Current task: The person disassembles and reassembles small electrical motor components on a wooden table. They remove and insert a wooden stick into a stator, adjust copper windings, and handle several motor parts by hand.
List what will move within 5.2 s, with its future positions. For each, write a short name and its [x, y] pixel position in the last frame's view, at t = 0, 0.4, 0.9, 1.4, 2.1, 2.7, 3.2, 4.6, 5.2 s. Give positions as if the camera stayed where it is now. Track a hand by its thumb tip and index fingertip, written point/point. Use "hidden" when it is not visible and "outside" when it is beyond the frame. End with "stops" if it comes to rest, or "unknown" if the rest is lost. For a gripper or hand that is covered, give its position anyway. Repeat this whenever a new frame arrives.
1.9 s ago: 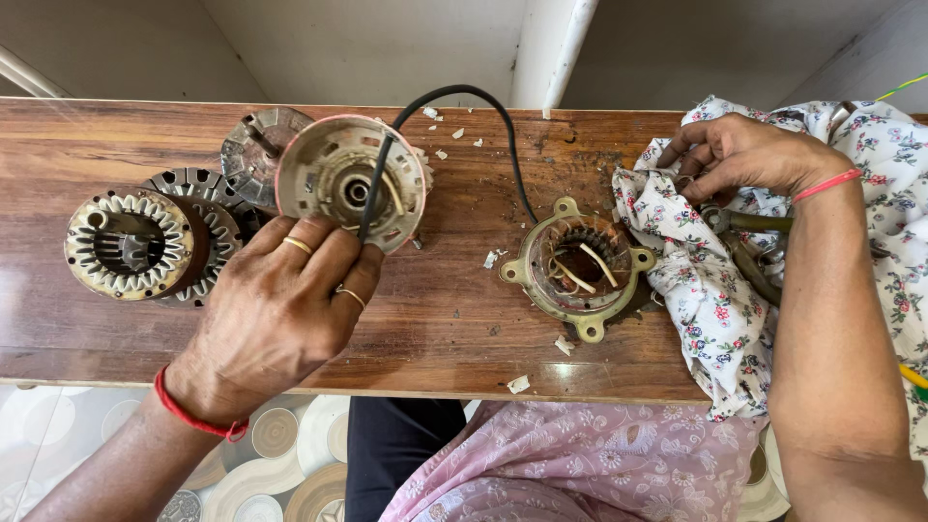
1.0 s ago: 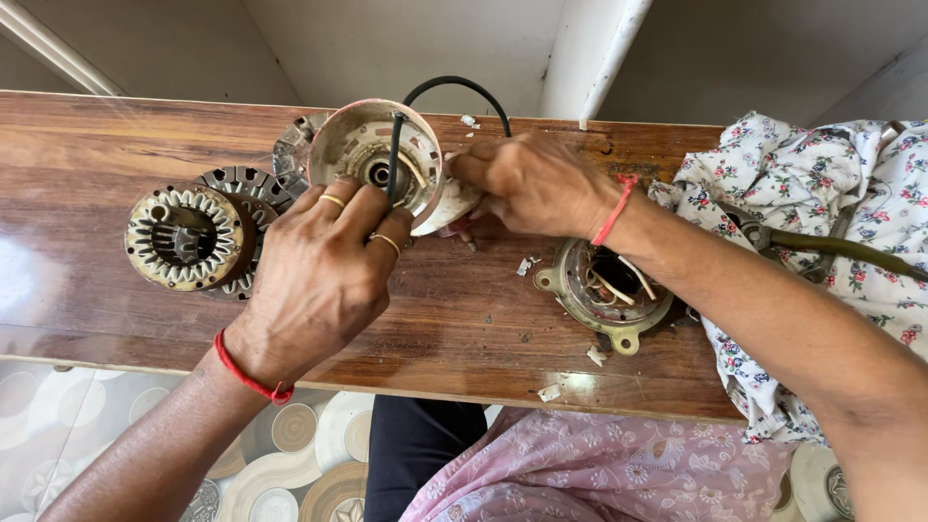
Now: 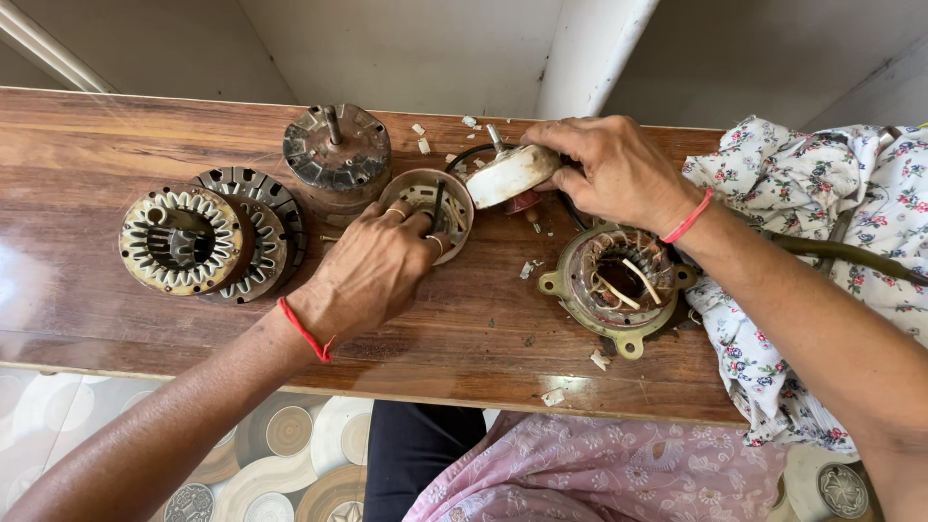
pink-rimmed motor end cap with black cable: [429, 210] [406, 260] stops
white motor cover with rotor and shaft: [512, 177] [487, 181] [458, 184] stops
rusty brown motor with upright shaft: [338, 155] [338, 155] [351, 166] [355, 163] [354, 172] stops
copper-wound stator in olive flanged housing: [619, 281] [619, 281] [619, 281] [619, 281] [619, 281] [654, 275] [640, 185] [610, 162] [616, 169]
brown sandpaper strip: hidden hidden hidden hidden hidden [671, 317] [671, 317] [717, 239] [746, 189]
white floral cloth: [815, 246] [815, 246] [815, 246] [815, 246] [869, 269] [863, 267] outside stops
left hand: [410, 256]/[443, 236] [362, 195]/[349, 70] [337, 226]/[364, 125] [339, 230]/[365, 106] [560, 302]/[550, 256] [583, 274]/[586, 269] [566, 215]/[577, 209] [563, 208]/[564, 195] [571, 212]/[572, 199]
right hand: [555, 175]/[533, 137] [529, 184]/[505, 146] [506, 182]/[481, 150] [579, 178]/[560, 130] [673, 236]/[672, 204] [742, 227]/[740, 198] [725, 260]/[733, 234] [716, 232]/[719, 221] [744, 178]/[748, 184]

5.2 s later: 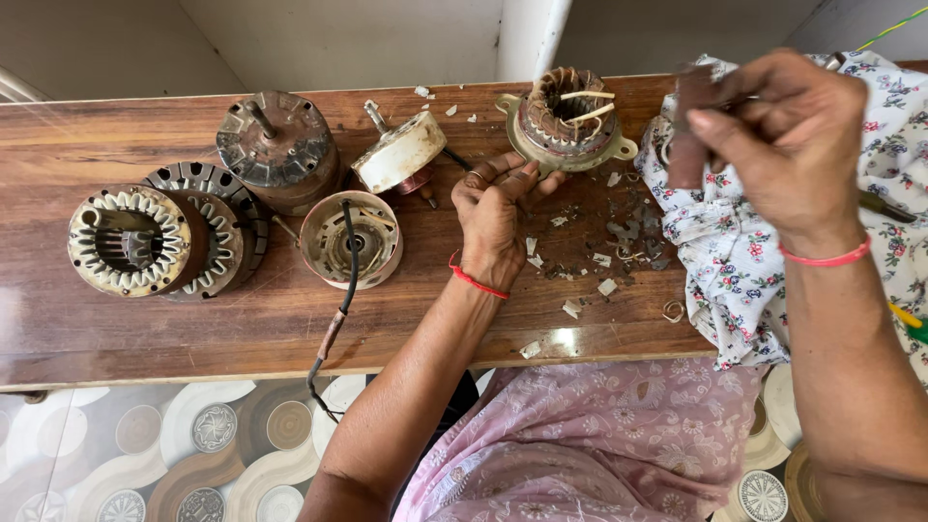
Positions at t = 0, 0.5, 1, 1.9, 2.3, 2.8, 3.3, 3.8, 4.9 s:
copper-wound stator in olive flanged housing: [566, 120] [599, 144] [612, 140] [636, 135] [630, 132] [630, 133] [641, 117] [642, 123] [653, 113]
brown sandpaper strip: [692, 128] [394, 235] [389, 240] stops
left hand: [526, 170]/[526, 156] [531, 187]/[539, 171] [555, 193]/[557, 176] [586, 132]/[578, 139] [577, 102]/[578, 101] [606, 117]/[609, 122] [619, 162]/[613, 86] [625, 175]/[619, 82] [648, 169]/[639, 80]
right hand: [688, 116]/[693, 122] [375, 225]/[378, 219] [414, 156]/[425, 161] [658, 104]/[646, 90] [636, 133]/[656, 81] [648, 125]/[659, 84] [656, 151]/[670, 97] [687, 129]/[671, 115] [688, 147]/[693, 111]

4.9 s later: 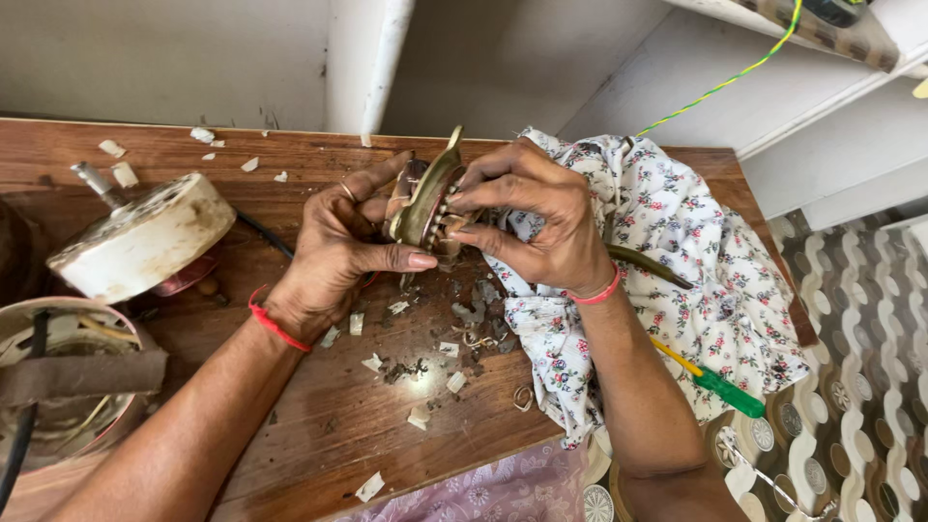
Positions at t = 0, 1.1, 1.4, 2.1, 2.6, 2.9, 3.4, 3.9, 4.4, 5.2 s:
copper-wound stator in olive flanged housing: [428, 203] [409, 209] stops
left hand: [431, 261]/[413, 158] [399, 256]/[382, 161] [400, 258]/[383, 160] [394, 245]/[385, 166] [390, 243]/[381, 167] [392, 236]/[383, 168] [405, 248]/[385, 165] stops
right hand: [467, 243]/[466, 206] [439, 199]/[454, 200] [444, 189]/[461, 195] [449, 200]/[462, 200] [449, 210]/[462, 203] [447, 192]/[458, 185] [449, 195]/[452, 188] [448, 197]/[453, 191] [447, 205]/[457, 201] [445, 190]/[467, 195]

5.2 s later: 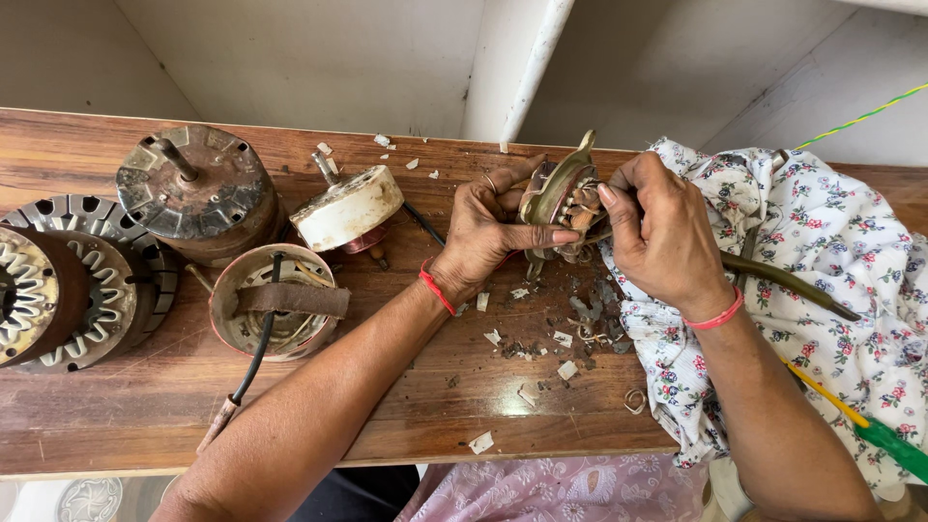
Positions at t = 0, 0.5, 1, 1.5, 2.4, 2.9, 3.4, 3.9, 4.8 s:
left hand: [562, 238]/[546, 163] [558, 234]/[547, 166] [535, 188]/[542, 173] [526, 174]/[514, 183] [532, 176]/[524, 181] [546, 181]/[546, 197] [544, 178]/[541, 191] [544, 179]/[541, 205] [546, 183]/[552, 191]
right hand: [605, 187]/[625, 193] [610, 187]/[621, 183] [590, 196]/[591, 174] [612, 188]/[596, 171] [593, 191]/[607, 194] [598, 190]/[617, 194] [610, 182]/[629, 192] [591, 212]/[603, 203] [568, 228]/[575, 212]

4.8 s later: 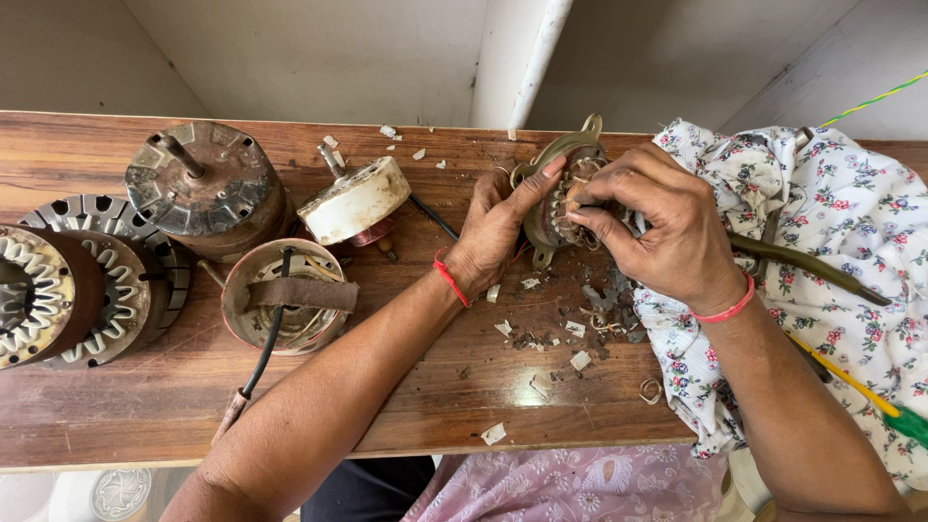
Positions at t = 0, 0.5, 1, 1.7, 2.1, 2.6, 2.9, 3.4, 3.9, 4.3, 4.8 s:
right hand: [575, 216]/[582, 199] [573, 218]/[585, 204] [568, 219]/[587, 207] [565, 223]/[578, 203] [566, 223]/[582, 204] [561, 223]/[577, 198] [566, 225]/[579, 194] [566, 227]/[580, 198] [565, 227]/[578, 206] [604, 183]/[615, 189] [563, 226]/[566, 208]

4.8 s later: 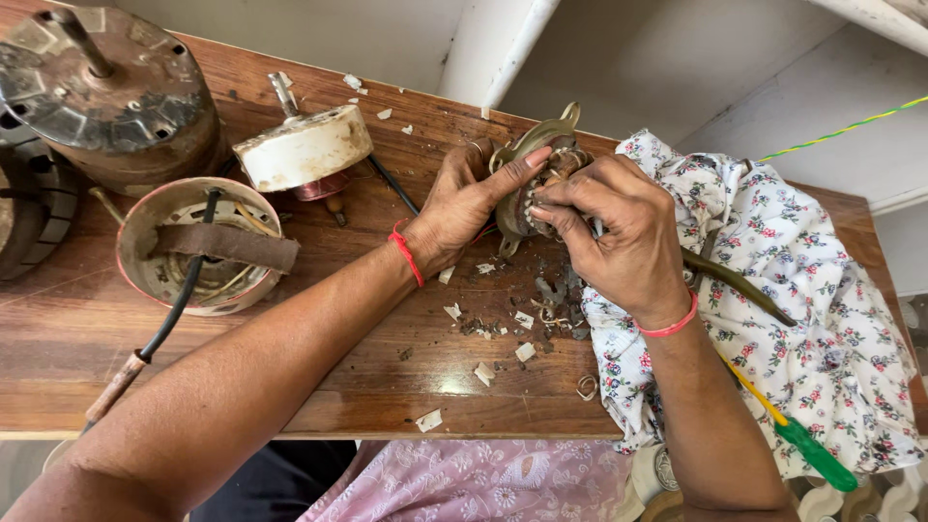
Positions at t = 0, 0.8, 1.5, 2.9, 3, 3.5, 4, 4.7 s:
left hand: [539, 157]/[537, 178] [533, 153]/[538, 168] [529, 147]/[535, 158] [513, 141]/[511, 137] [512, 141]/[510, 139] [517, 138]/[520, 138] [507, 139]/[504, 134] [496, 124]/[497, 120]
right hand: [543, 209]/[550, 191] [550, 200]/[558, 189] [568, 190]/[579, 185] [559, 188]/[562, 154] [557, 188]/[560, 158] [567, 168]/[578, 171] [565, 177]/[581, 177] [545, 211]/[549, 201]

